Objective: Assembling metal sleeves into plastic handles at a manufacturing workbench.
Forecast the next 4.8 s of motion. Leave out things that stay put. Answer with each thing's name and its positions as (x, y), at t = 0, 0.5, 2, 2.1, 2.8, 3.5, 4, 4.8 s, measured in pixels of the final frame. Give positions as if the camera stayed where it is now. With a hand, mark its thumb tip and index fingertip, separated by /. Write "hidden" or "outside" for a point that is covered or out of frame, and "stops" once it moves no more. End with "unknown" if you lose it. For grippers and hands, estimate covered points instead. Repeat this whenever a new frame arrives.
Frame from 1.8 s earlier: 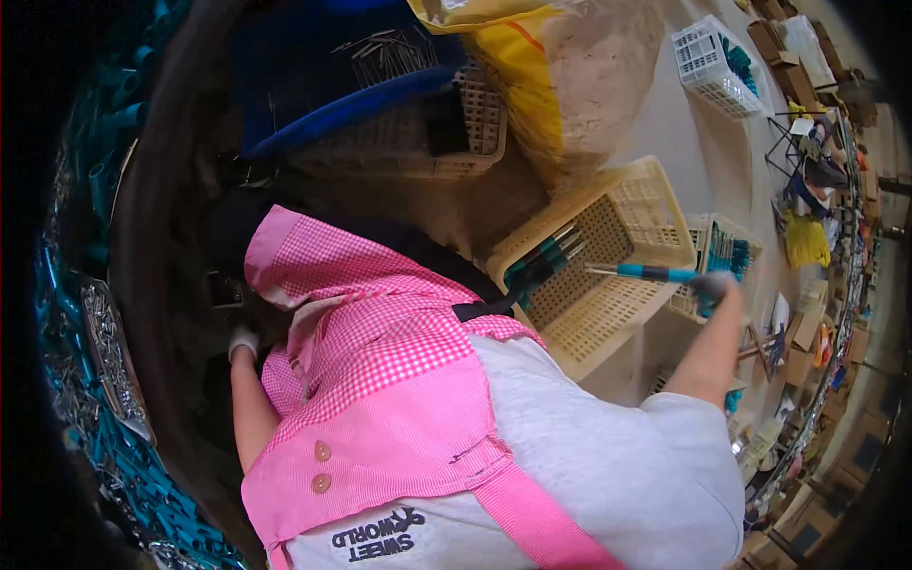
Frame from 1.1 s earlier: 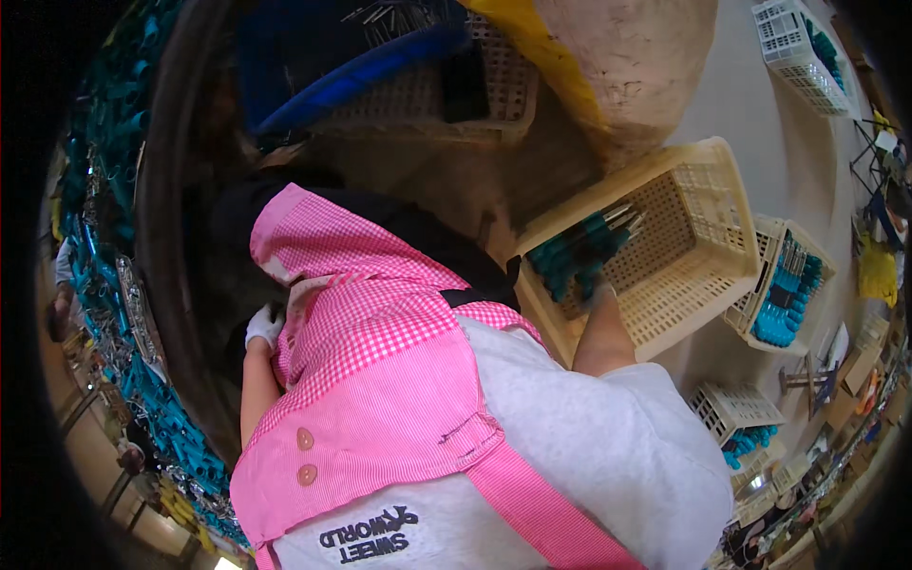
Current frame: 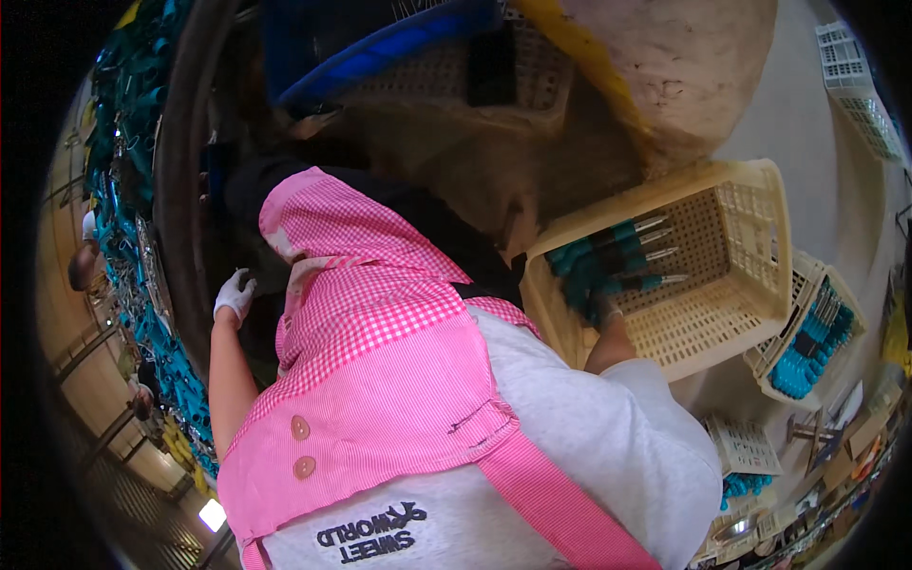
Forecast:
teal and black handle tool with metal tip: (627, 285) (617, 266) hidden hidden hidden hidden hidden hidden
left hand: (253, 282)/(247, 271) (281, 280)/(275, 270) (193, 336)/(178, 337) (190, 336)/(176, 337) (372, 339)/(375, 341) (336, 281)/(343, 283) (291, 301)/(296, 301) (161, 289)/(156, 281)
right hand: (589, 293)/(586, 300) (569, 252)/(566, 258) (159, 178)/(158, 175) (162, 168)/(161, 165) (153, 227)/(143, 219) (157, 220)/(159, 205) (164, 225)/(159, 224) (138, 222)/(139, 221)

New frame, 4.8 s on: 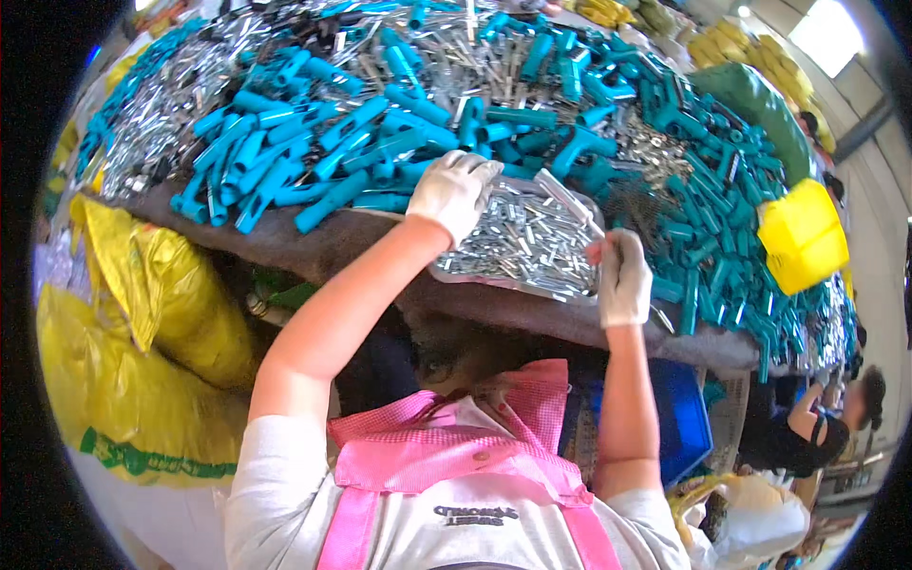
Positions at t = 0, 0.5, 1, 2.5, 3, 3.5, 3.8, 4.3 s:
slotted metal sleeve: (567, 202) (545, 256) (527, 297) (518, 315) (512, 319) (485, 302) (497, 316) (504, 318)
left hand: (480, 189)/(491, 177) (486, 188)/(502, 194) (527, 292)/(539, 280) (514, 306)/(526, 293) (508, 316)/(520, 304) (478, 300)/(492, 283) (489, 313)/(503, 296) (499, 310)/(513, 301)
right hand: (605, 245)/(603, 242) (592, 316)/(584, 315) (580, 334)/(557, 339) (648, 255)/(653, 240) (546, 295)/(542, 277) (691, 230)/(692, 223) (643, 234)/(649, 215) (690, 218)/(696, 208)

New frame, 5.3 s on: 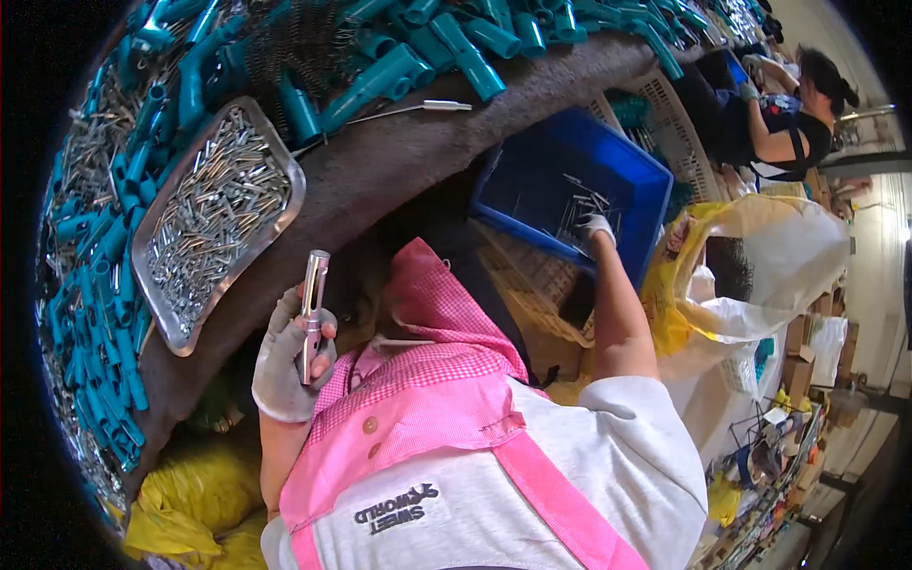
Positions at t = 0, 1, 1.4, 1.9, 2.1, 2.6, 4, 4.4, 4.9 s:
slotted metal sleeve: (311, 313) (351, 294) (333, 328) (334, 349) (345, 349) (341, 346) (295, 356) (276, 361) (284, 354)
thin metal rod with head: hidden (522, 182) (415, 226) (372, 282) (375, 288) hidden hidden hidden hidden
left hand: (295, 316)/(306, 280) (339, 295)/(353, 265) (317, 332)/(334, 304) (323, 352)/(343, 321) (335, 355)/(356, 320) (335, 347)/(353, 320) (283, 361)/(286, 327) (270, 368)/(272, 332) (276, 361)/(279, 327)
right hand: (579, 225)/(580, 222) (548, 210)/(542, 195) (456, 210)/(444, 197) (381, 301)/(365, 290) (382, 305)/(365, 294) (357, 300)/(342, 294) outside outside (345, 8)/outside

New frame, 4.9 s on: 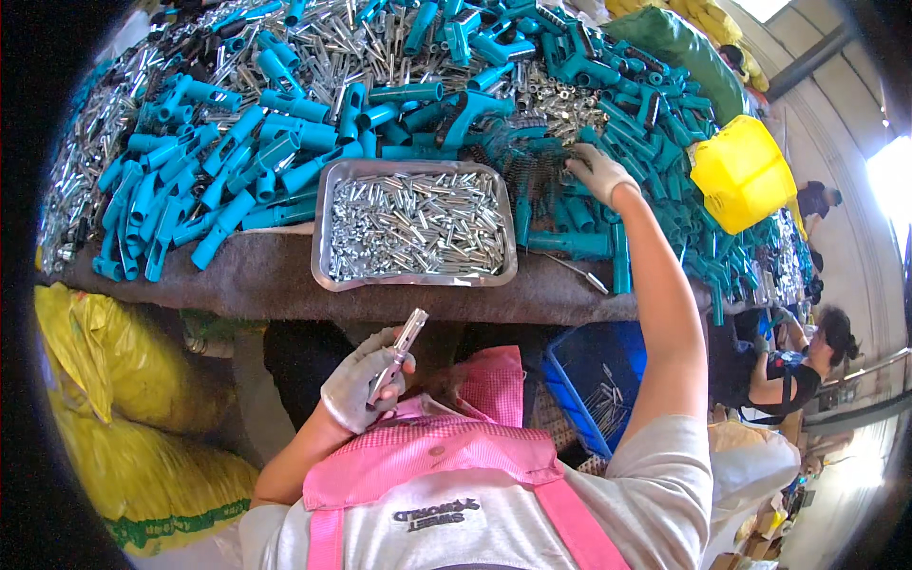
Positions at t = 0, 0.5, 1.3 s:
dark coil spring: hidden (583, 157) (509, 167)
left hand: (393, 354)/(406, 333) (397, 348)/(411, 329) (382, 232)/(390, 189)
right hand: (568, 165)/(581, 147) (597, 169)/(606, 142) (523, 187)/(522, 164)

